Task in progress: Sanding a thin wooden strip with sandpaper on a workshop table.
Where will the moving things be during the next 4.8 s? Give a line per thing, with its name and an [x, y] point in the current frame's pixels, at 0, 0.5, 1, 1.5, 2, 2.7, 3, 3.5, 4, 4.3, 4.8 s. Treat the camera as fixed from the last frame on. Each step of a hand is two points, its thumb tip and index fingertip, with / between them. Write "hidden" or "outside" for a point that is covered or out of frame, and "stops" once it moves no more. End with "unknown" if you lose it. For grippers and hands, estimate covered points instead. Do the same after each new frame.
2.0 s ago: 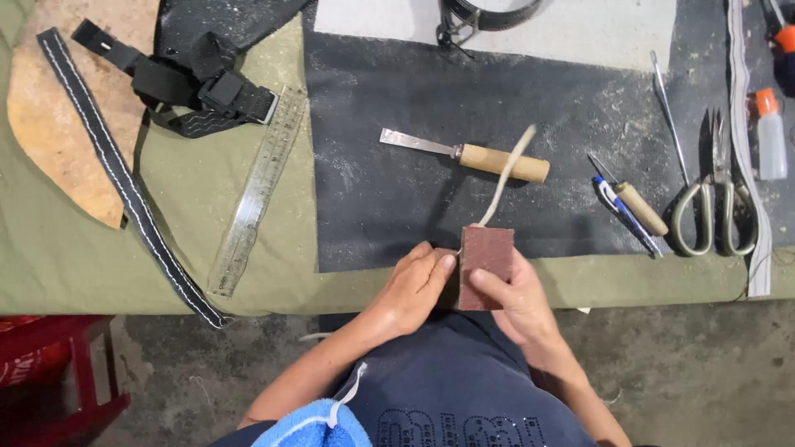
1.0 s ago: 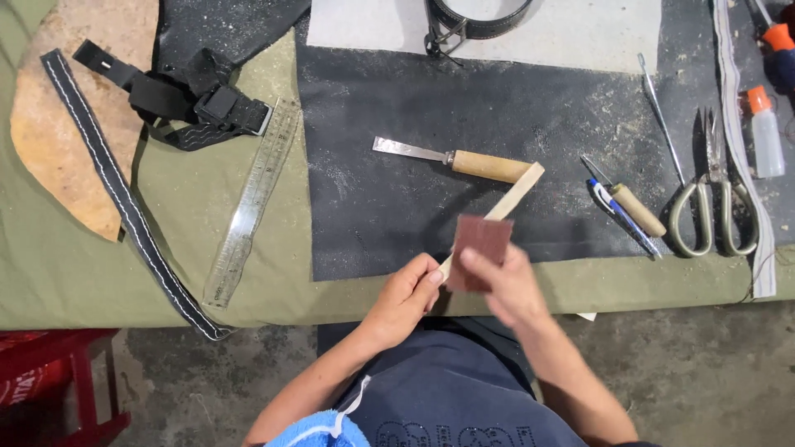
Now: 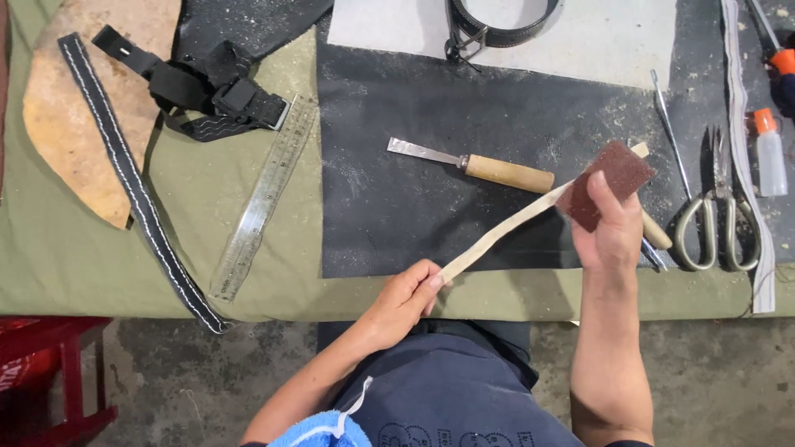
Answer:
reddish-brown sandpaper: [606, 184] [510, 227] [613, 186] [516, 224] [460, 251] [515, 200] [501, 208] [457, 245] [530, 177] [498, 209] [490, 240]
thin pale wooden strip: [528, 214] [484, 237] [509, 219] [535, 187] [525, 174] [525, 165] [522, 169] [521, 165] [502, 178] [526, 169] [523, 153]
left hand: [437, 278]/[443, 294] [434, 272]/[444, 286] [412, 273]/[422, 286] [431, 280]/[439, 293] [425, 267]/[432, 283] [422, 266]/[428, 282] [422, 268]/[428, 283] [424, 261]/[430, 277] [419, 266]/[428, 280] [415, 275]/[421, 294] [420, 268]/[430, 288]
right hand: [592, 173]/[603, 168] [494, 223]/[500, 212] [606, 176]/[616, 174] [500, 218]/[504, 211] [438, 256]/[445, 245] [497, 190]/[506, 188] [487, 199]/[493, 195] [435, 249]/[441, 241] [517, 168]/[518, 169] [482, 208]/[482, 204] [473, 240]/[480, 227]

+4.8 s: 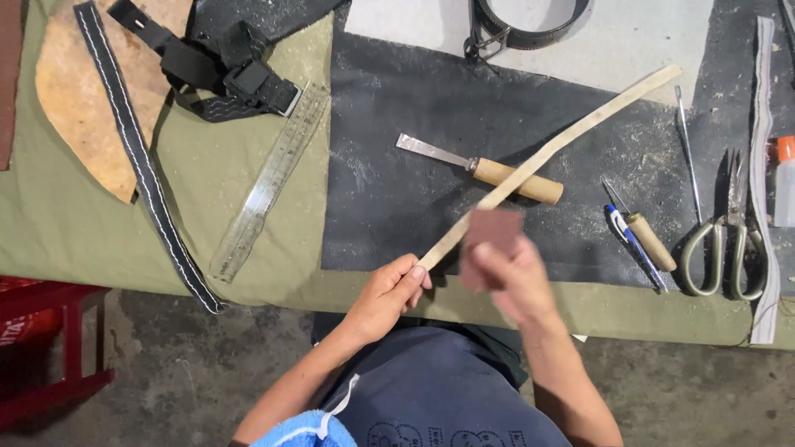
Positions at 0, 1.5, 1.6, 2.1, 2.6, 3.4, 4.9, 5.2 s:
reddish-brown sandpaper: [492, 247] [532, 211] [531, 211] [533, 205] [491, 250] [493, 242] [545, 198] [510, 224]
thin pale wooden strip: [534, 163] [557, 174] [556, 174] [559, 162] [530, 155] [543, 153] [547, 151] [532, 152]
left hand: [418, 268]/[427, 289] [432, 263]/[427, 248] [430, 259]/[426, 253] [436, 265]/[430, 258] [448, 265]/[455, 299] [442, 274]/[446, 296] [439, 271]/[444, 296] [438, 258]/[444, 278]
right hand: [474, 246]/[483, 233] [520, 202]/[528, 196] [518, 203]/[526, 199] [514, 198]/[523, 190] [472, 251]/[478, 236] [474, 233]/[482, 230] [519, 194]/[527, 201] [479, 225]/[492, 230]

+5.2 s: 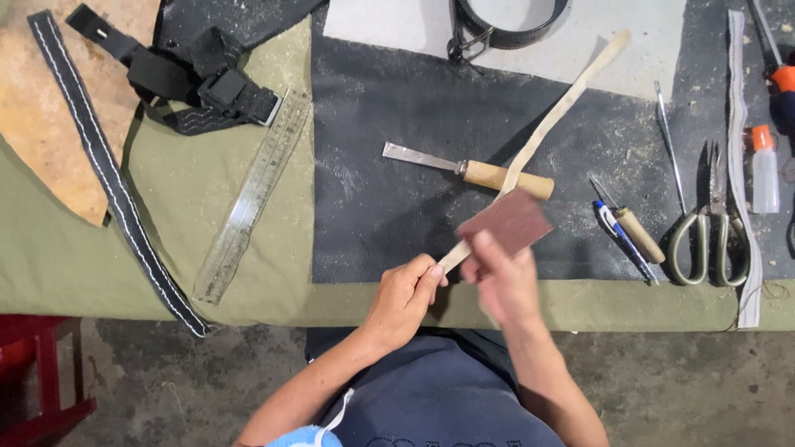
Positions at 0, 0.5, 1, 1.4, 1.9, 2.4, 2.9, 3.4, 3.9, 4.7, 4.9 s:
reddish-brown sandpaper: [506, 227] [515, 207] [522, 235] [569, 190] [474, 248] [499, 227] [502, 253] [647, 188] [507, 281] [656, 165] [565, 223]
thin pale wooden strip: [524, 154] [505, 197] [496, 186] [506, 218] [499, 205] [459, 249] [484, 207] [470, 202] [510, 218] [469, 247] [443, 238]
left hand: [436, 266]/[442, 285] [437, 291]/[433, 281] [425, 278]/[434, 298] [405, 300]/[414, 320] [416, 299]/[420, 316] [422, 295]/[431, 283] [444, 269]/[451, 287] [435, 269]/[460, 277] [458, 261]/[460, 284] [411, 286]/[407, 306] [393, 266]/[404, 284]
right hand: [475, 231]/[488, 235] [484, 210]/[496, 211] [497, 248]/[499, 228] [549, 180]/[555, 191] [450, 262]/[457, 256] [468, 234]/[481, 230] [474, 278]/[482, 261] [610, 190]/[609, 188] [473, 319]/[493, 283] [630, 157]/[645, 148] [534, 237]/[546, 229]

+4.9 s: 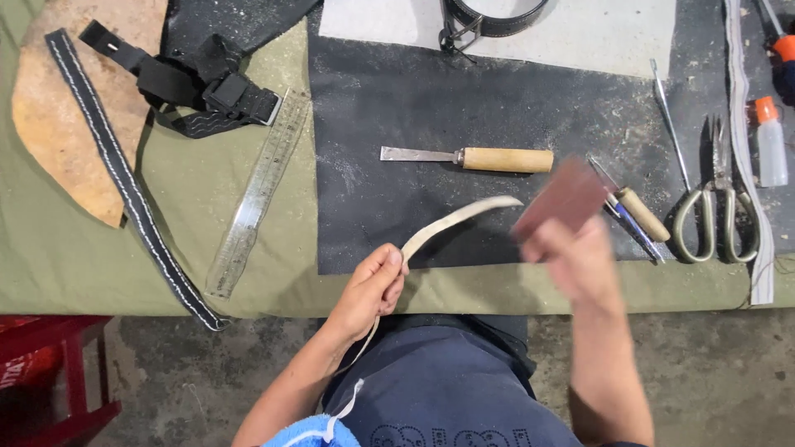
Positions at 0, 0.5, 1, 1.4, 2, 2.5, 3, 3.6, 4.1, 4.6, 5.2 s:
reddish-brown sandpaper: [562, 202] [464, 248] [538, 206] [593, 165] [553, 163] [507, 209] [522, 187] [540, 167] [495, 224] [587, 164] [524, 200]
thin pale wooden strip: [442, 223] [492, 208] [461, 208] [470, 223] [470, 214] [457, 226] [467, 218] [479, 218] [458, 239] [478, 222] [473, 229]
left hand: [394, 253]/[405, 270] [427, 272]/[437, 285] [419, 250]/[434, 261] [416, 264]/[428, 277] [414, 264]/[419, 280] [416, 265]/[423, 279] [442, 250]/[447, 264] [451, 248]/[459, 263] [459, 230]/[459, 256] [444, 251]/[444, 270] [438, 256]/[441, 275]
right hand: [532, 218]/[543, 209] [444, 275]/[451, 264] [513, 223]/[512, 203] [567, 163]/[571, 164] [526, 170]/[533, 165] [480, 223]/[488, 222] [502, 191]/[502, 193] [517, 174]/[524, 168] [466, 245]/[474, 219] [561, 166]/[571, 159] [504, 206]/[512, 198]

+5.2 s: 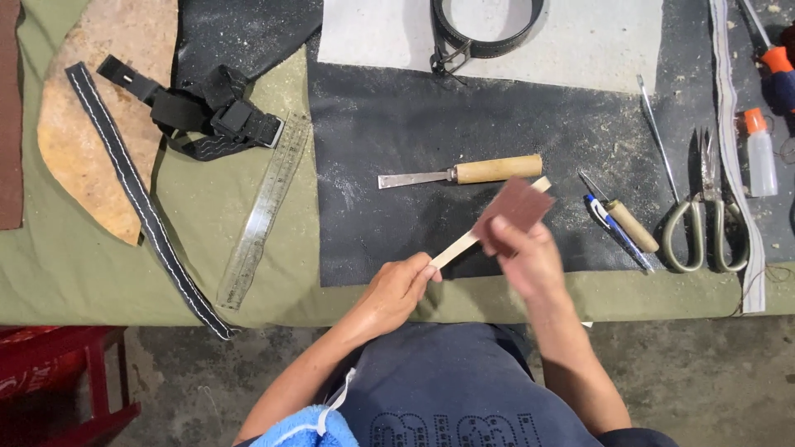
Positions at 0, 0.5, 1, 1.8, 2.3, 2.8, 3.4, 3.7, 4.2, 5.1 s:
reddish-brown sandpaper: [512, 215] [469, 255] [486, 261] [496, 265] [457, 292] [512, 242] [584, 175] [483, 263] [466, 254] [462, 251]
thin pale wooden strip: [463, 243] [501, 218] [462, 235] [457, 296] [468, 246] [451, 237] [439, 224] [424, 195] [472, 208] [475, 208]
left hand: [430, 271]/[433, 288] [432, 277]/[436, 289] [423, 281]/[435, 292] [436, 315]/[441, 326] [426, 305]/[434, 317] [416, 281]/[423, 297] [399, 274]/[414, 287] [419, 253]/[434, 259] [432, 260]/[438, 271] [426, 263]/[436, 274]
right hand: [493, 221]/[500, 213] [450, 265]/[462, 261] [472, 279]/[484, 271] [475, 271]/[485, 265] [442, 306]/[449, 291] [507, 260]/[525, 249] [569, 179]/[559, 191] [461, 293]/[476, 260] [440, 267]/[450, 249] [450, 258]/[453, 249]

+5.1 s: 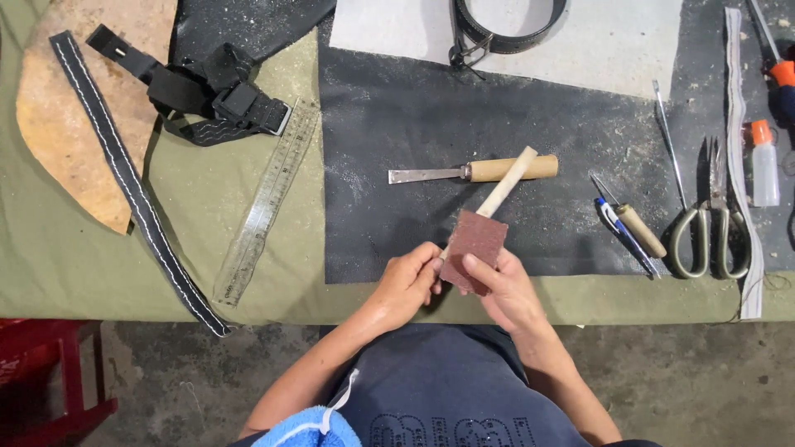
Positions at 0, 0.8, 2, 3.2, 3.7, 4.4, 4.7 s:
reddish-brown sandpaper: [473, 251] [522, 203] [508, 203] [469, 239] [466, 236] [471, 233] [466, 239]
thin pale wooden strip: [488, 207] [483, 234] [463, 239] [502, 182] [512, 177] stops
left hand: [436, 262]/[446, 273] [436, 270]/[444, 282] [430, 274]/[440, 285] [434, 255]/[443, 269] [430, 269]/[438, 284] stops
right hand: [460, 257]/[463, 249] [508, 205]/[508, 210] [493, 208]/[497, 197] [455, 249]/[468, 232] [452, 245]/[457, 238] [458, 236]/[462, 240] [452, 247]/[452, 243]

